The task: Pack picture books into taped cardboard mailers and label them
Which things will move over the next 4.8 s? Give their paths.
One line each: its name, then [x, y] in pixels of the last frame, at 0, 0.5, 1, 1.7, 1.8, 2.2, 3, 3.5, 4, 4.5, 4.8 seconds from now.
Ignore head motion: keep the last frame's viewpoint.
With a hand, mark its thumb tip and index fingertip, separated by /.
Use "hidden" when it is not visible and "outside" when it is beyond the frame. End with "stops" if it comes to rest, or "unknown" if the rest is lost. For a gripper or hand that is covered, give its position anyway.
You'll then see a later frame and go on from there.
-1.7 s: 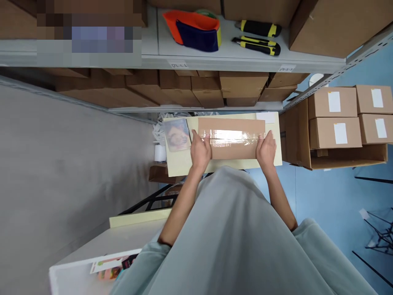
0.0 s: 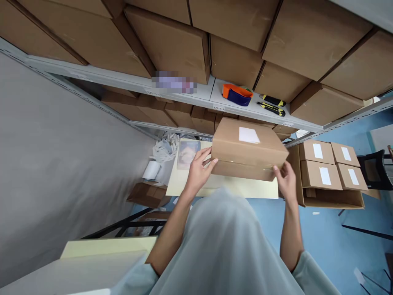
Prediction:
brown cardboard mailer box: [248, 148] [231, 159] [231, 162] [237, 161] stops
left hand: [217, 158]/[215, 148] [203, 178]/[207, 173] [209, 151]/[210, 153] [207, 164]/[210, 167] [208, 165]/[209, 167] [207, 163]/[205, 160] [185, 167]/[186, 167] [181, 159]/[173, 153] [194, 159]/[187, 152] [196, 159]/[190, 152] [189, 158]/[188, 152]
right hand: [275, 167]/[277, 160] [254, 179]/[252, 177] [256, 157]/[253, 158] [267, 169]/[258, 171] [267, 170]/[259, 171] [262, 170]/[261, 170] [250, 170]/[250, 166] [199, 156]/[201, 155] [202, 156]/[200, 157] [198, 154]/[198, 156] [193, 152]/[193, 154]

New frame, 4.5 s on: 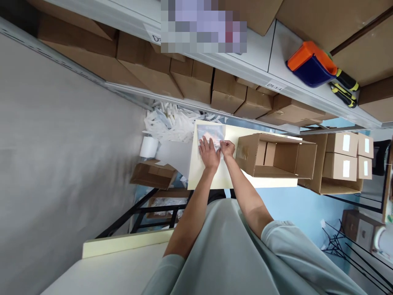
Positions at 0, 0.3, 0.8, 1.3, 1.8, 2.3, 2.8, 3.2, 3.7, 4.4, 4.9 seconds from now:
brown cardboard mailer box: [274, 157] [274, 157] [274, 157] [274, 157] [274, 157] [274, 157] [274, 157] [274, 157] [274, 156] [267, 155] [261, 153]
picture book: [211, 137] [210, 135] [306, 239] outside [317, 176] [300, 175] [310, 182] [391, 212] stops
left hand: [221, 148]/[212, 138] [215, 148]/[211, 139] [270, 184]/[272, 162] [354, 193]/[347, 179] [275, 159]/[272, 155] [263, 158]/[261, 155] [275, 156]/[273, 149] [265, 161]/[258, 148] [257, 165]/[252, 159] [261, 176]/[259, 169] [259, 159]/[252, 144]
right hand: [221, 140]/[221, 143] [220, 140]/[218, 142] [257, 177]/[251, 175] [358, 195]/[352, 182] [284, 160]/[282, 159] [266, 163]/[265, 155] [270, 161]/[270, 154] [311, 170]/[312, 162] [307, 173]/[298, 176] [286, 175]/[281, 166] [279, 160]/[276, 156]

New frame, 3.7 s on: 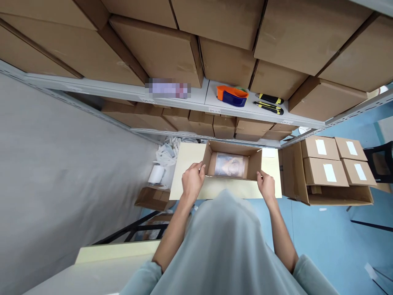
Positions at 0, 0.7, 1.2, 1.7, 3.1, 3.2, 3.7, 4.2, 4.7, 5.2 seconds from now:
left hand: [203, 166]/[204, 163] [209, 175]/[212, 171] [217, 165]/[212, 153] [215, 161]/[219, 144] [212, 160]/[216, 157] [212, 160]/[216, 158] [212, 159]/[216, 157] [211, 160]/[216, 156] [210, 160]/[204, 153] [211, 158]/[203, 155]
right hand: [259, 173]/[255, 178] [239, 176]/[239, 170] [238, 165]/[238, 163] [243, 163]/[246, 148] [247, 164]/[247, 160] [246, 164]/[246, 160] [247, 164]/[246, 160] [248, 163]/[247, 163] [246, 163]/[247, 160] [249, 163]/[250, 159]

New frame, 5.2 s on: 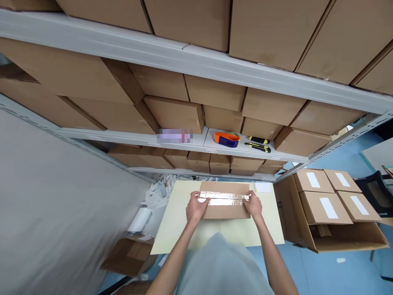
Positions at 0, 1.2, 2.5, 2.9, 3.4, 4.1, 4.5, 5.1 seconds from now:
brown cardboard mailer box: [225, 200] [222, 203] [222, 203] [196, 210] stops
orange and blue tape dispenser: [227, 139] [227, 139] [227, 139] [224, 137] [221, 139] [215, 200] [197, 223] [160, 242]
left hand: [207, 198]/[199, 194] [207, 204]/[200, 199] [216, 200]/[220, 192] [225, 151]/[230, 145] [221, 170]/[225, 165] [205, 222]/[205, 216] [181, 253]/[182, 249] [97, 274]/[100, 252]
right hand: [246, 200]/[246, 196] [243, 202]/[245, 198] [241, 199]/[241, 195] [231, 143]/[232, 136] [227, 145]/[227, 143] [211, 220]/[211, 204] [186, 252]/[188, 235] [183, 245]/[182, 244]

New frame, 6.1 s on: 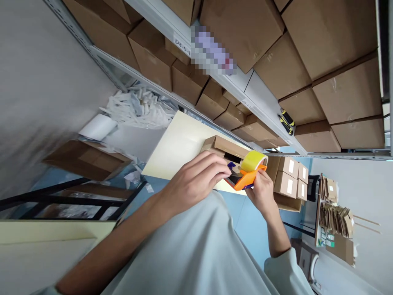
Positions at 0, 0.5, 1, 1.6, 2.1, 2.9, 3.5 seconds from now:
brown cardboard mailer box: [225, 152] [225, 152] [225, 152] [225, 152] [225, 152] [226, 154] [233, 159]
orange and blue tape dispenser: [247, 170] [255, 174] [253, 159] [253, 153] [244, 158] [244, 158] [246, 161]
left hand: [226, 173]/[229, 176] [205, 152]/[200, 156] [209, 146]/[204, 154] [212, 142]/[208, 150] [206, 141]/[203, 147] [210, 147]/[207, 149] [221, 176]/[227, 145]
right hand: [244, 179]/[242, 178] [256, 182]/[263, 183] [252, 163]/[258, 167] [251, 156]/[258, 163] [243, 162]/[248, 165] [243, 162]/[249, 165] [241, 163]/[245, 168]

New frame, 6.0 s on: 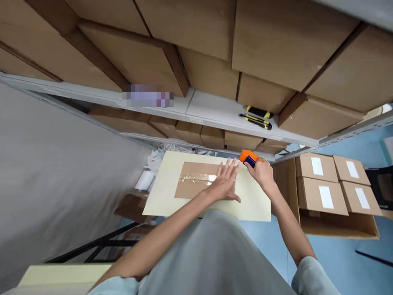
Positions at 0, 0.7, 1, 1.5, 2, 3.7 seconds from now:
orange and blue tape dispenser: [251, 159] [210, 106] [214, 111] stops
left hand: [241, 201]/[240, 162] [224, 146]/[217, 124] [202, 179]/[191, 164] [200, 181]/[184, 171] [200, 176]/[181, 170] [180, 194]/[183, 184]
right hand: [247, 162]/[257, 161] [215, 112]/[217, 108] [236, 143]/[237, 132] [228, 181]/[236, 173] [233, 178]/[237, 172] unknown

